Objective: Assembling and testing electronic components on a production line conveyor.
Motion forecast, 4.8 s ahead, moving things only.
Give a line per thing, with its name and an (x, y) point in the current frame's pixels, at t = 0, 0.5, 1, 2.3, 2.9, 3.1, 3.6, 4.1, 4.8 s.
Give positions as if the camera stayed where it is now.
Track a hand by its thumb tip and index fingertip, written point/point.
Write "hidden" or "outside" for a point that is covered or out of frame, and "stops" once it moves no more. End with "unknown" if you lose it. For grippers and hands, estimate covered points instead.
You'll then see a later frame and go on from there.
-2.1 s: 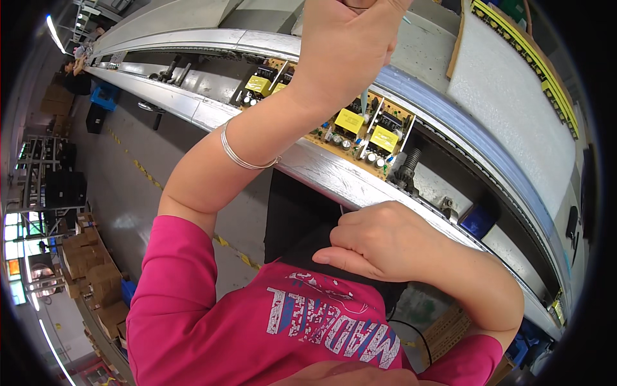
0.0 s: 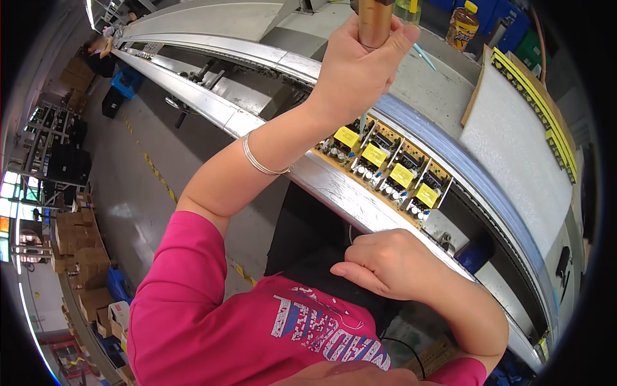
hanging glue dispenser syringe: (374, 29) (379, 29) (346, 9) (350, 11) outside stops
circuit board panel: (378, 162) (378, 162) (378, 162) (378, 162) (385, 157) (385, 161) (465, 221) (512, 281) (536, 318)
left hand: (415, 38)/(399, 39) (418, 38)/(404, 40) (393, 10)/(387, 16) (378, 17)/(379, 17) (295, 2)/outside (318, 37)/outside (381, 132)/(401, 63) (399, 127)/(422, 66) (258, 89)/(255, 60)

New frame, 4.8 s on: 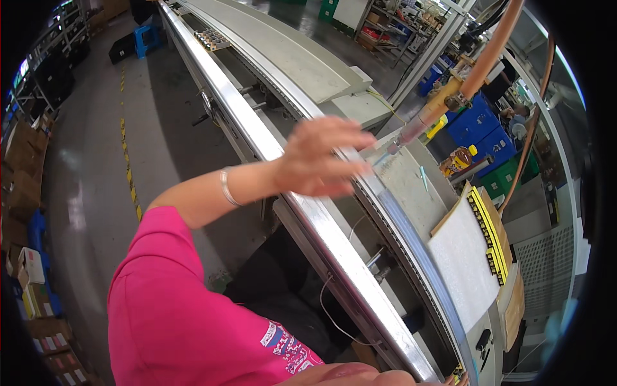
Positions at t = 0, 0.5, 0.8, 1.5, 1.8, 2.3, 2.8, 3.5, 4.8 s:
circuit board panel: (213, 40) (213, 40) (206, 40) (216, 45) (232, 59) (284, 121) (362, 214) (406, 299) (406, 299)
left hand: (354, 187)/(368, 167) (224, 69)/(207, 53) (212, 58)/(200, 46) (224, 61)/(212, 55) (246, 76)/(230, 78) (311, 150)/(290, 152) (375, 264)/(367, 251) (435, 313)/(452, 296) (427, 296)/(439, 293)
right hand: (453, 374)/(464, 366) (396, 313)/(399, 295) (394, 310)/(398, 293) (394, 311)/(397, 293) (388, 310)/(394, 294) (386, 310)/(395, 289) (440, 298)/(449, 279) (485, 271)/(495, 261) (416, 321)/(422, 311)

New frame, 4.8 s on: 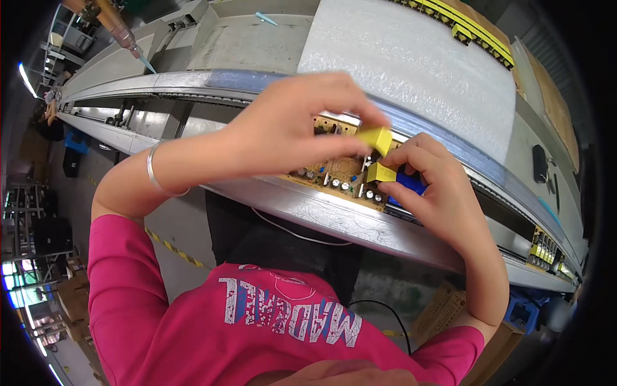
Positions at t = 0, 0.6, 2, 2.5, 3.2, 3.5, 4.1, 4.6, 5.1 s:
yellow transformer: (382, 174) (388, 175) (385, 189) stops
yellow transformer: (376, 140) (356, 166) (401, 183) stops
yellow transformer: hidden hidden outside (347, 156) (359, 162) (367, 167) (371, 168) stops
yellow transformer: hidden hidden hidden hidden (325, 155) (331, 157) (340, 159) stops
left hand: (357, 139)/(374, 121) (338, 172)/(349, 160) outside (315, 12)/(315, 5) (320, 162)/(326, 151) (323, 165)/(324, 155) (335, 169)/(336, 157) (340, 169)/(341, 158) (338, 165)/(335, 158)
right hand: (392, 187)/(390, 167) (394, 189)/(395, 173) (450, 28)/(452, 7) (367, 171)/(366, 147) (371, 182)/(371, 164) (381, 184)/(378, 163) (387, 187)/(387, 169) (392, 187)/(394, 170) unknown

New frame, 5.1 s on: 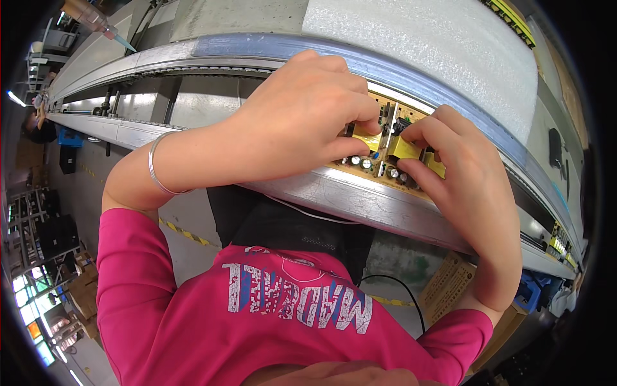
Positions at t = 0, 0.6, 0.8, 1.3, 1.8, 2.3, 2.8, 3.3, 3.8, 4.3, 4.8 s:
hanging glue dispenser syringe: (87, 14) (87, 14) (87, 14) (87, 14) (87, 14) hidden hidden hidden (105, 47) (472, 135) (514, 59)
circuit board panel: (391, 146) (391, 146) (391, 146) (391, 146) (391, 146) (391, 146) (391, 146) (414, 141) (397, 136) (383, 160) (455, 164)
yellow transformer: (404, 148) (401, 147) (401, 146) (374, 143) stops
yellow transformer: (367, 138) (364, 137) (360, 136) (332, 129) stops
yellow transformer: hidden hidden hidden (526, 46) (526, 26) (312, 116) stops
left hand: (357, 139)/(354, 130) (352, 142)/(352, 129) (347, 141)/(348, 127) (342, 122)/(338, 103) (331, 9)/(320, 10) (336, 14)/(326, 19) (345, 26)/(332, 30) unknown

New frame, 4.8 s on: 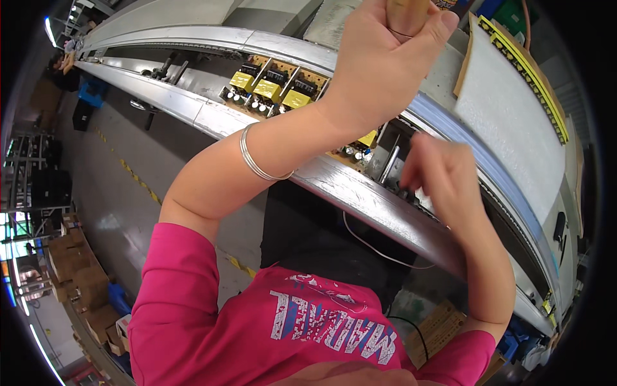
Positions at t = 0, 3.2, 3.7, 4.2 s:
hanging glue dispenser syringe: (407, 17) outside (326, 39) outside
left hand: (447, 23)/(435, 26) outside/(392, 20) outside outside

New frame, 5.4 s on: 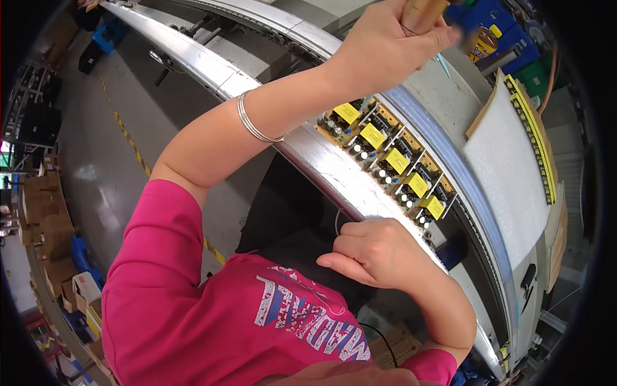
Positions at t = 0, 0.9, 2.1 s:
hanging glue dispenser syringe: (422, 14) (429, 13) outside
circuit board panel: (390, 162) (390, 162) (481, 269)
left hand: (456, 37)/(443, 37) (468, 34)/(456, 35) outside
right hand: (322, 259)/(352, 259) (317, 253)/(349, 255) (427, 260)/(442, 251)

